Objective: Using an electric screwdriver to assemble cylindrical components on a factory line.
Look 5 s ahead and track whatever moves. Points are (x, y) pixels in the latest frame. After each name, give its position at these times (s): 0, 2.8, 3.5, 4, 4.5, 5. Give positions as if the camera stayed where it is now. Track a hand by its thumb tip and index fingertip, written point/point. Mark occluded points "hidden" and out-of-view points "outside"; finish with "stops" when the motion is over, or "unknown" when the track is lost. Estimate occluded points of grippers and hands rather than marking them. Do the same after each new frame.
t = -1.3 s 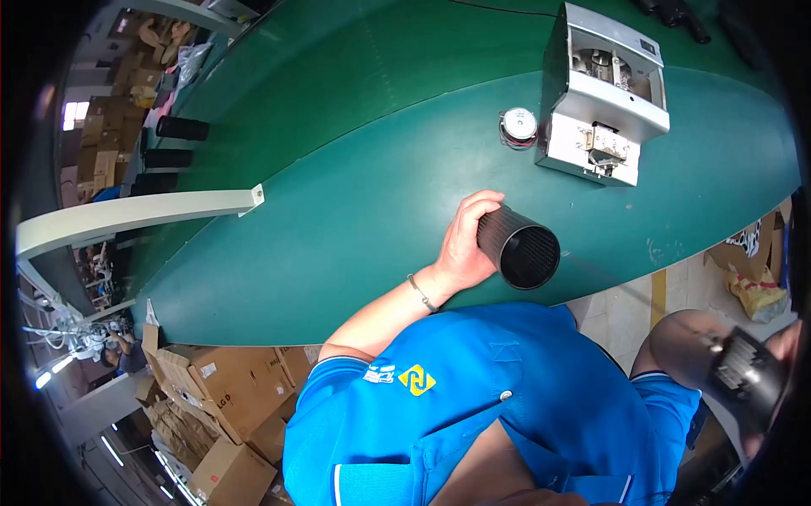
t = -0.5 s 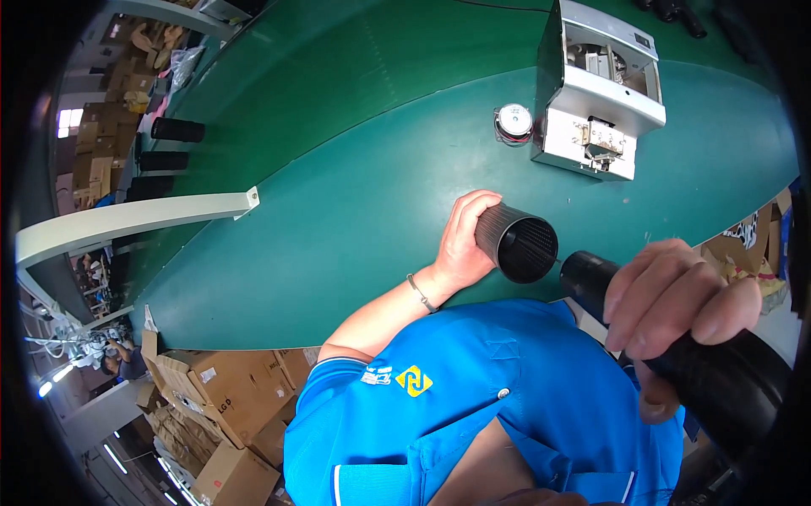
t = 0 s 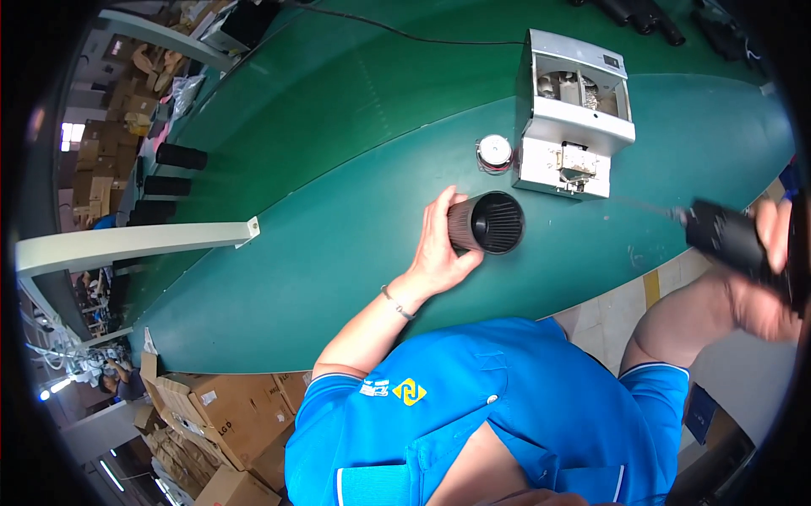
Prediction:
black electric screwdriver: (754, 248) hidden (664, 344) (658, 361) (692, 260) (612, 187)
black cylindrical housing: (485, 223) (507, 267) (505, 265) (503, 263) (391, 118) (573, 18)
left hand: (480, 249)/(463, 200) (498, 267)/(487, 228) unknown

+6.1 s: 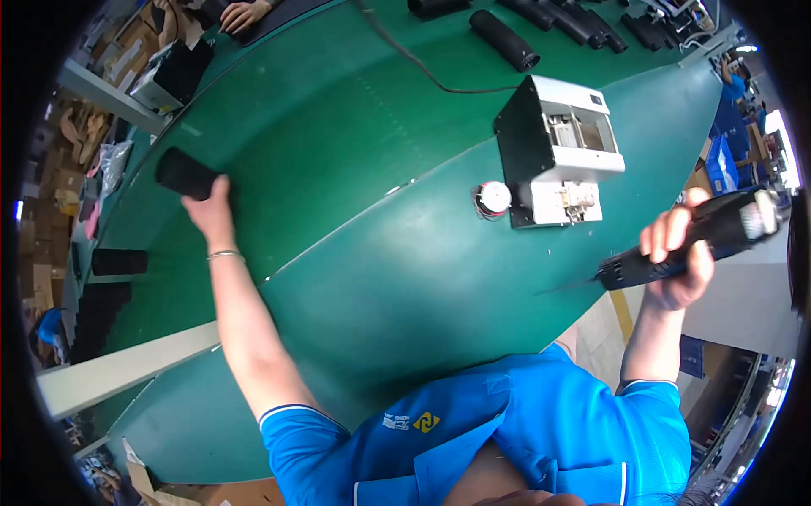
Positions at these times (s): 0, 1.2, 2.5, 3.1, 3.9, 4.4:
black electric screwdriver: (691, 240) (692, 315) (728, 232) (735, 272) (713, 327) (737, 270)
black cylindrical housing: (188, 175) (525, 315) (511, 275) (543, 314) (542, 313) (528, 273)
left hand: (221, 180)/(203, 187) (493, 315)/(480, 281) (479, 300)/(456, 258) (507, 304)/(498, 272) (506, 306)/(497, 275) (496, 292)/(481, 255)
right hand: (696, 244)/(685, 183) (738, 355)/(767, 284) (770, 238)/(770, 187) (765, 293)/(771, 254) (678, 385)/(724, 302) (784, 291)/(793, 240)

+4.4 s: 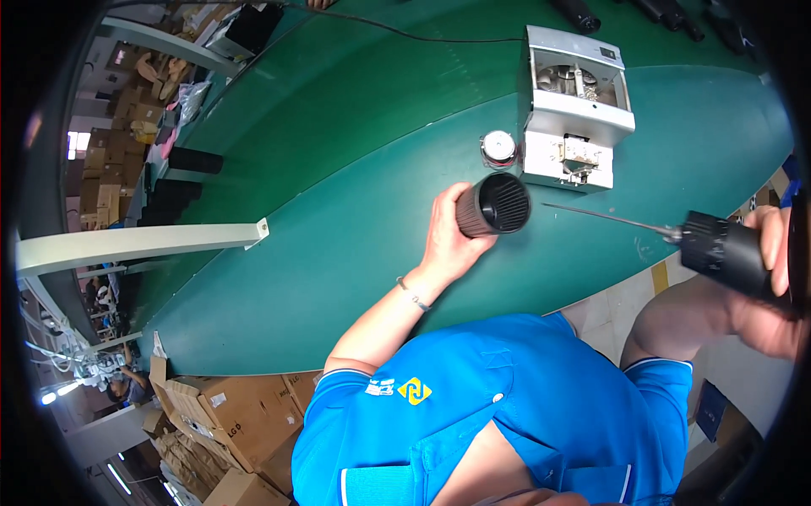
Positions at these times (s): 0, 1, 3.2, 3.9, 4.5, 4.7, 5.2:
black electric screwdriver: (748, 259) hidden (692, 329) (663, 314) (740, 250) (631, 168) (578, 98)
black cylindrical housing: (492, 206) (505, 253) (504, 250) (503, 254) (372, 139) (354, 55) (393, 22)
left hand: (491, 239)/(473, 195) (502, 258)/(487, 214) (504, 258)/(492, 214) (503, 257)/(492, 215) (427, 148)/(408, 131) (418, 73)/(387, 70) (443, 144)/(425, 123)

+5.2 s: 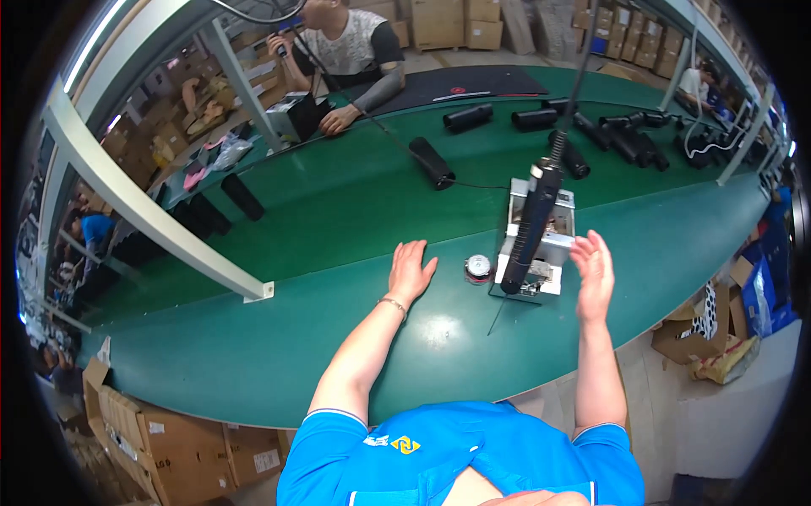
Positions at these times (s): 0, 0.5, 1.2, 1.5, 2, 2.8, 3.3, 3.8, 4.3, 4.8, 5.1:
left hand: (434, 261)/(424, 243) (436, 256)/(429, 245) outside outside outside outside outside outside outside (435, 450)/(440, 451) (511, 346)/(514, 327)
right hand: (584, 255)/(586, 231) (586, 273)/(601, 265) (592, 258)/(609, 255) (592, 260)/(607, 258) (595, 260)/(609, 258) (591, 254)/(615, 256) stops

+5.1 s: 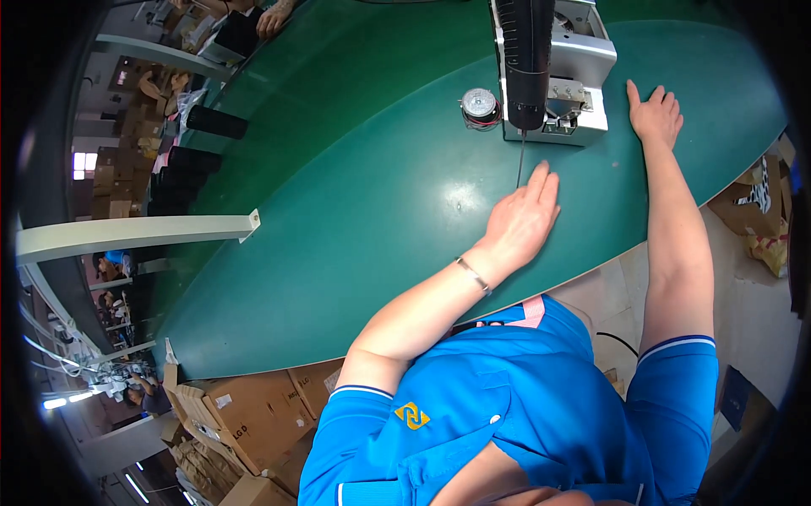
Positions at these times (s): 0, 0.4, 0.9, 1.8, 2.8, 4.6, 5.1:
black electric screwdriver: (526, 51) (526, 51) (526, 51) (526, 51) (526, 51) outside (444, 2)
left hand: (553, 212)/(551, 185) (553, 214)/(559, 200) (547, 208)/(551, 187) (560, 203)/(556, 197) (625, 143)/(627, 132) outside outside

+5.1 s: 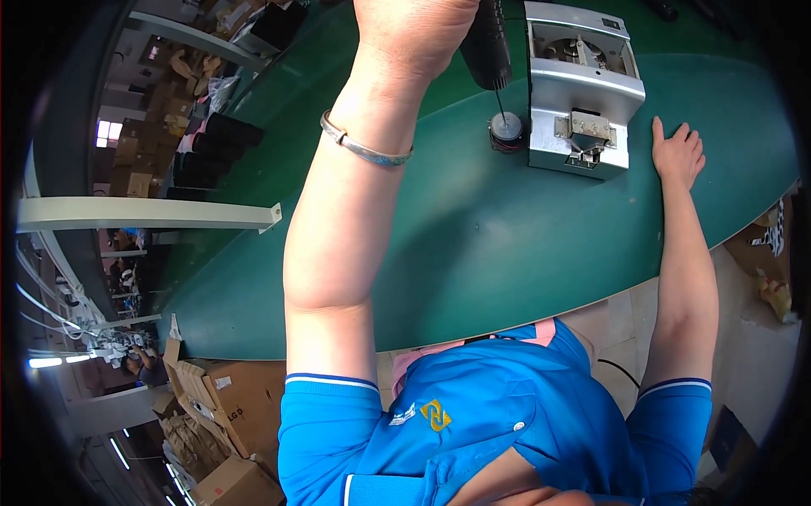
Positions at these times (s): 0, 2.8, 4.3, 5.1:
black electric screwdriver: (483, 33) (484, 39) (659, 146) (533, 148)
left hand: outside outside (676, 181)/(638, 100) (431, 267)/(429, 247)
right hand: (659, 121)/(688, 130) (659, 122)/(687, 129) (599, 233)/(617, 118) (531, 111)/(496, 13)

